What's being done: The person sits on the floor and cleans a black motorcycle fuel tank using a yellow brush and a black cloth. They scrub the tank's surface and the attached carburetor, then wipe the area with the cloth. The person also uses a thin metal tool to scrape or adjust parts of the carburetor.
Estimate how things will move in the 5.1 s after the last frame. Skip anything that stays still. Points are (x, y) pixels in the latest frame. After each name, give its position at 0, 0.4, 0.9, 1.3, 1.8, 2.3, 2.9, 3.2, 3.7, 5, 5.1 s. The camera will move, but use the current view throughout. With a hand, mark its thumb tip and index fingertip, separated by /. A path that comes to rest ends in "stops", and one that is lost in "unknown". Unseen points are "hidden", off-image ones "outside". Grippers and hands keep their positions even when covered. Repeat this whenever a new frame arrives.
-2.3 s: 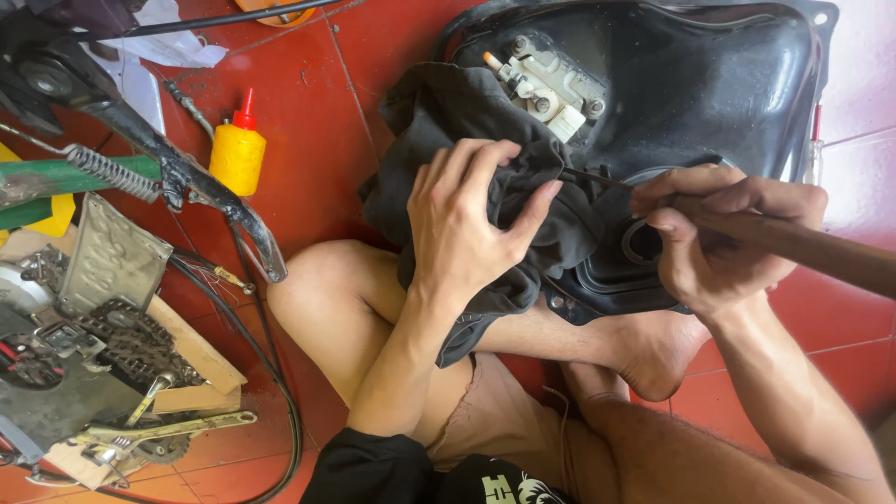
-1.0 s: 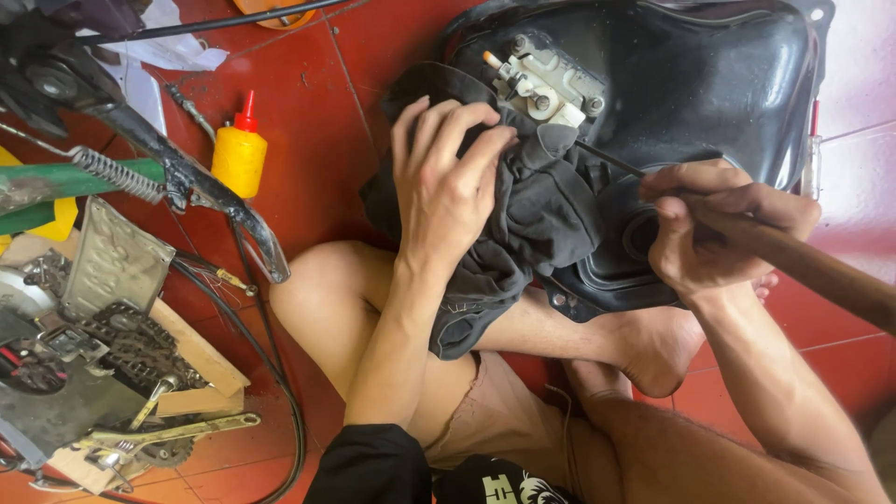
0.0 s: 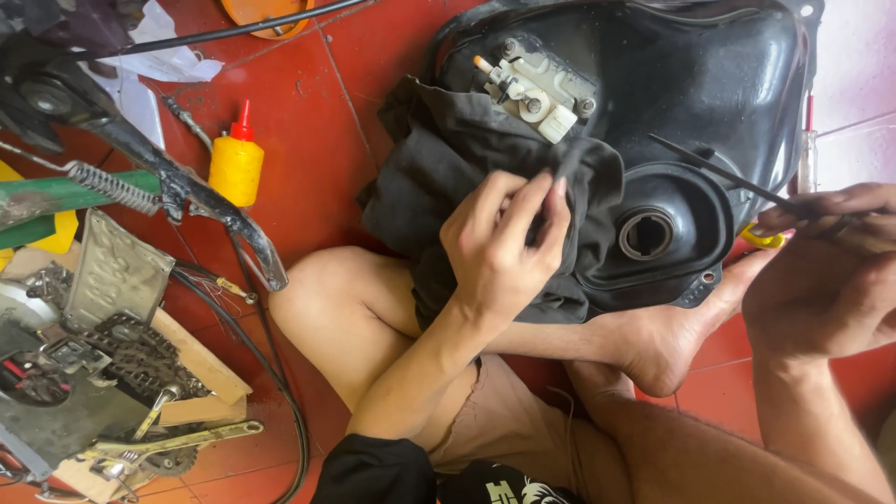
dark gray-black cloth: (483, 196) (489, 181) (478, 182) (477, 180) (478, 179) (488, 200) (501, 227) (506, 203) (475, 243) (453, 222) (454, 223)
thin metal file with wooden handle: (812, 214) (797, 217) (732, 223) (678, 263) (671, 239) (670, 233) (653, 180) (744, 125) (729, 257) (684, 245) (677, 244)
left hand: (549, 186)/(548, 181) (587, 193)/(566, 151) (579, 189)/(556, 164) (559, 195)/(567, 152) (562, 194)/(570, 144) (548, 177)/(544, 145) (556, 209)/(554, 194) (391, 176)/(390, 182) (577, 290)/(558, 254) (573, 202)/(569, 161) (573, 201)/(570, 158)
right hand: (887, 266)/(857, 226) (866, 285)/(820, 244) (735, 224)/(707, 204) (681, 285)/(653, 242) (678, 266)/(649, 202) (686, 255)/(647, 199) (625, 215)/(634, 195) (698, 154)/(715, 156) (708, 308)/(702, 284) (690, 284)/(668, 210) (685, 284)/(657, 211)

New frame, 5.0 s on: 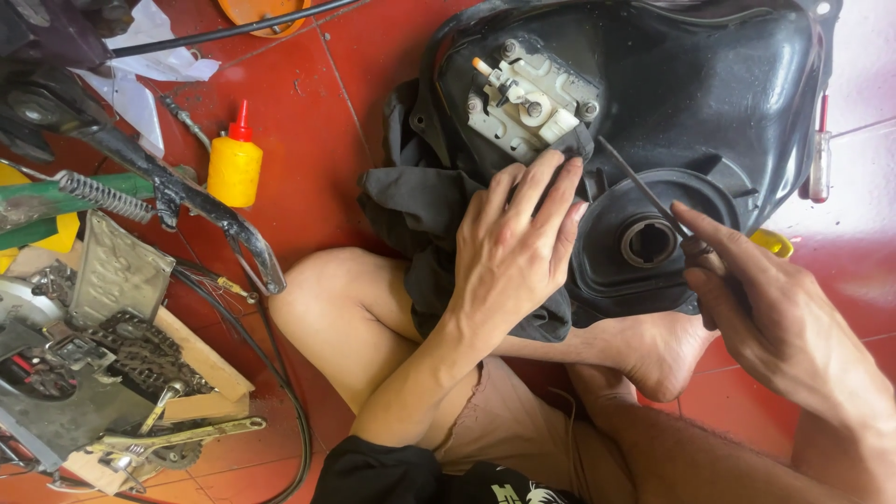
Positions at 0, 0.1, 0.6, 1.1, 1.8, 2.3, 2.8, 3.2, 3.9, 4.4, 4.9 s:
dark gray-black cloth: (455, 224) (456, 225) (468, 231) (483, 239) (496, 225) (494, 233) (492, 234) (491, 232) (491, 229) (501, 230) (500, 227)
thin metal file with wooden handle: (696, 249) (688, 248) (676, 218) (683, 213) (705, 234) (686, 223) (685, 207) (687, 192) (689, 181) (696, 185) (701, 198)
left hand: (579, 204)/(575, 162) (579, 203)/(576, 159) (555, 172)/(542, 167) (562, 168)/(549, 168) (568, 170)/(564, 166) (555, 163)/(544, 172) (573, 181)/(576, 176) (575, 185)/(572, 185) (572, 181)/(573, 182) (576, 183)/(580, 182) (577, 179)/(580, 176)
right hand: (701, 290)/(680, 212) (695, 290)/(668, 213) (686, 260)/(654, 183) (697, 253)/(657, 187) (721, 276)/(683, 203) (703, 257)/(662, 190) (704, 243)/(663, 176) (719, 220)/(660, 171) (723, 207)/(662, 162) (731, 214)/(660, 173) (730, 232)/(677, 171)

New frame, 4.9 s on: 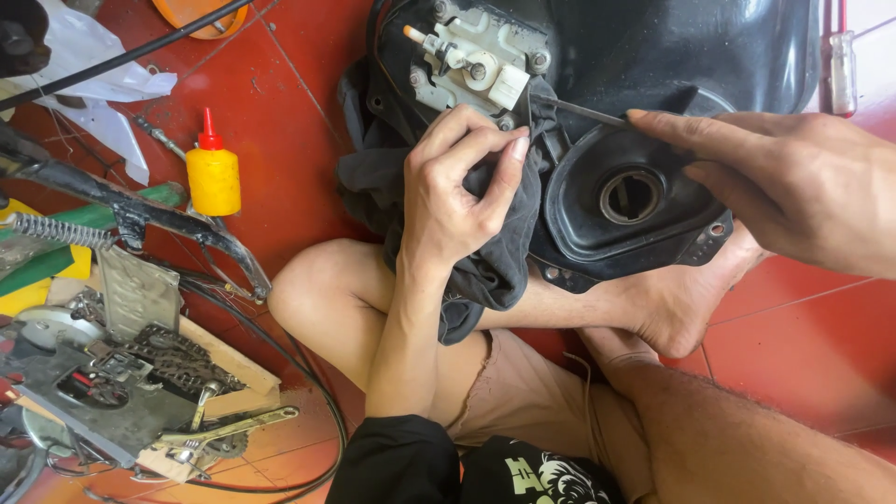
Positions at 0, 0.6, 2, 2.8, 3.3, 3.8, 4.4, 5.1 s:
thin metal file with wooden handle: (679, 143) (660, 141) (673, 150) (694, 159) (675, 165) (665, 165) (687, 179) (690, 171)
left hand: (522, 146)/(526, 142) (519, 135)/(515, 135) (520, 128)/(496, 80) (520, 145)/(530, 127) (514, 139)/(515, 118) (513, 136)/(513, 115) (518, 148)/(524, 130) (514, 140)/(512, 123)
right hand: (717, 177)/(647, 116) (686, 165)/(622, 108) (717, 175)/(633, 106) (722, 182)/(669, 124) (705, 184)/(636, 125) (712, 210)/(627, 120) (728, 221)/(646, 134) (726, 203)/(651, 127)

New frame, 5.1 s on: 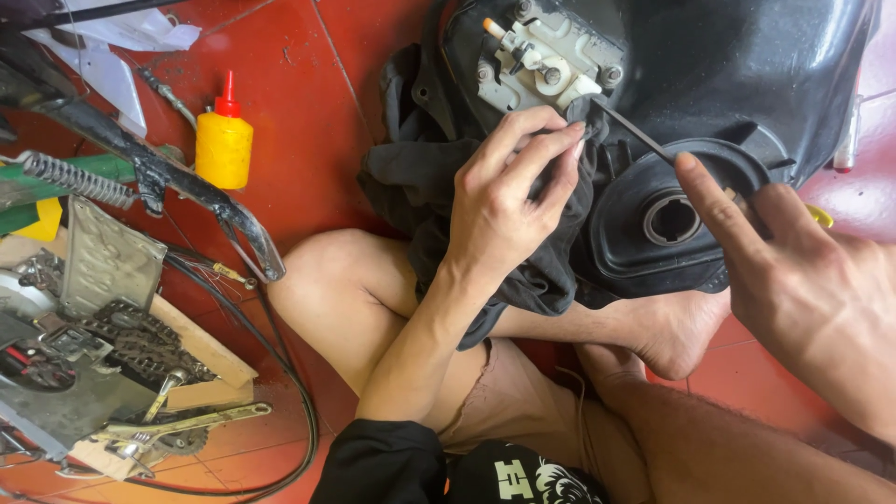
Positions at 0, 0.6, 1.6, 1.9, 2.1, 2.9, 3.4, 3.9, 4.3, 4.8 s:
thin metal file with wooden handle: (725, 199) (701, 198) (706, 192) (715, 195) (710, 196) (722, 201) (717, 203) (713, 199) (700, 196) (748, 221)
left hand: (571, 147)/(578, 130) (573, 145)/(581, 130) (571, 150)/(578, 128) (571, 150)/(579, 127) (572, 150)/(580, 126) (575, 149)/(584, 137) (574, 149)/(583, 134) (576, 154)/(580, 155) (574, 154)/(576, 155) (574, 149)/(584, 135)
right hand: (753, 232)/(695, 152) (724, 241)/(674, 149) (718, 218)/(675, 145) (719, 216)/(688, 145) (725, 217)/(685, 143) (743, 236)/(690, 154) (739, 234)/(691, 155) (734, 237)/(685, 151) (717, 235)/(669, 145) (767, 253)/(720, 174)

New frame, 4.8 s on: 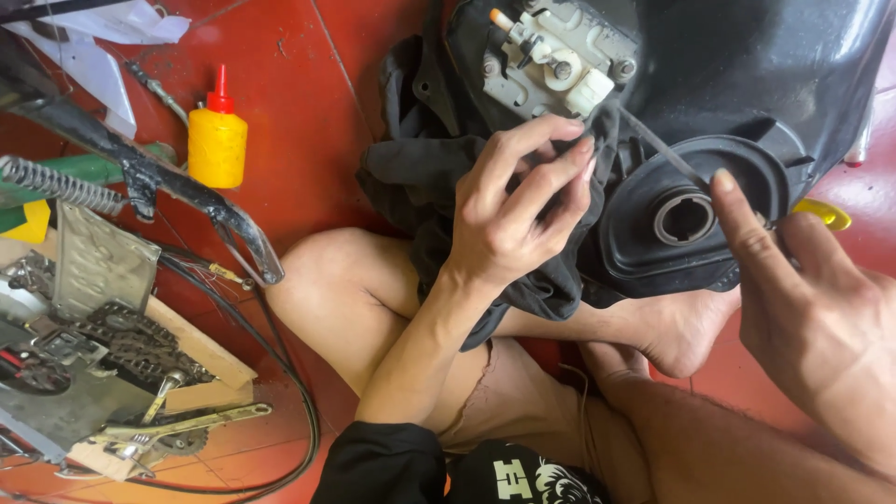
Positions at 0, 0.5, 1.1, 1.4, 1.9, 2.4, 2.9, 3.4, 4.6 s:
thin metal file with wooden handle: (753, 224) (719, 206) (702, 201) (708, 194) (719, 205) (722, 196) (707, 212) (705, 207) (699, 196)
left hand: (578, 152)/(588, 139) (568, 142)/(564, 128) (573, 140)/(582, 99) (570, 134)/(577, 84) (566, 148)/(592, 115) (570, 147)/(593, 108) (550, 152)/(567, 125) (551, 143)/(565, 113) (580, 115)/(571, 93)
right hand: (771, 256)/(725, 176) (737, 241)/(687, 155) (720, 235)/(667, 145) (727, 230)/(672, 145) (739, 240)/(690, 155) (743, 234)/(687, 148) (738, 255)/(678, 168) (729, 232)/(675, 162) (714, 220)/(672, 148)

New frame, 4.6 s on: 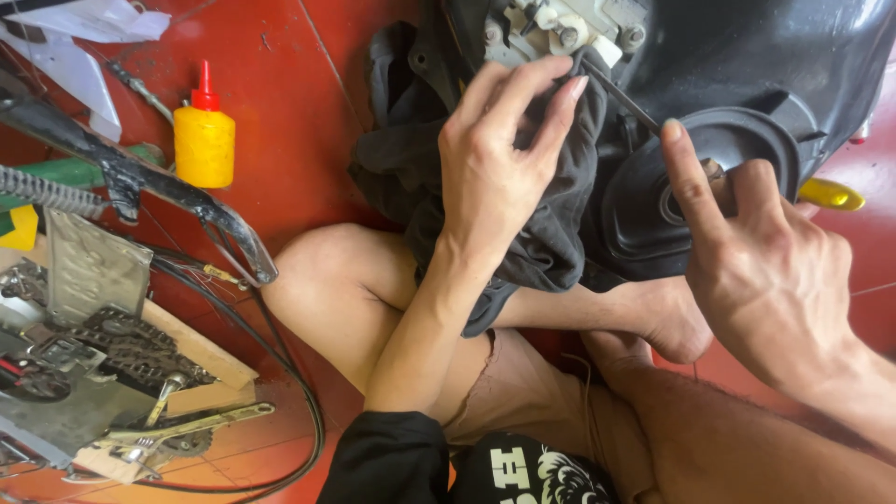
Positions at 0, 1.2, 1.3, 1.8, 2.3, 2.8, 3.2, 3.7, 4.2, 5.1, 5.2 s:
thin metal file with wooden handle: (707, 174) (749, 187) (742, 191) (743, 173) (728, 171) (723, 185) (752, 202) (720, 214) (723, 214) (696, 195) (694, 189)
black motorcycle fuel tank: (680, 95) (680, 95) (680, 95) (680, 95) (683, 90) (680, 79) (684, 75) (677, 79) (662, 82) (652, 82) (654, 80)
left hand: (578, 90)/(568, 65) (561, 87)/(577, 56) (566, 86)/(576, 58) (585, 84)/(604, 20) (581, 82)/(600, 26) (568, 129)/(573, 58) (556, 140)/(579, 101) (552, 132)/(564, 146) (550, 123)/(571, 130) (541, 111)/(565, 84) (542, 109)/(561, 83)
right hand: (723, 198)/(679, 123) (758, 221)/(714, 142) (757, 224)/(707, 144) (763, 217)/(702, 127) (755, 218)/(698, 119) (772, 217)/(689, 133) (776, 231)/(709, 159) (740, 240)/(693, 161) (750, 236)/(691, 168) (718, 214)/(665, 151) (712, 215)/(662, 148)

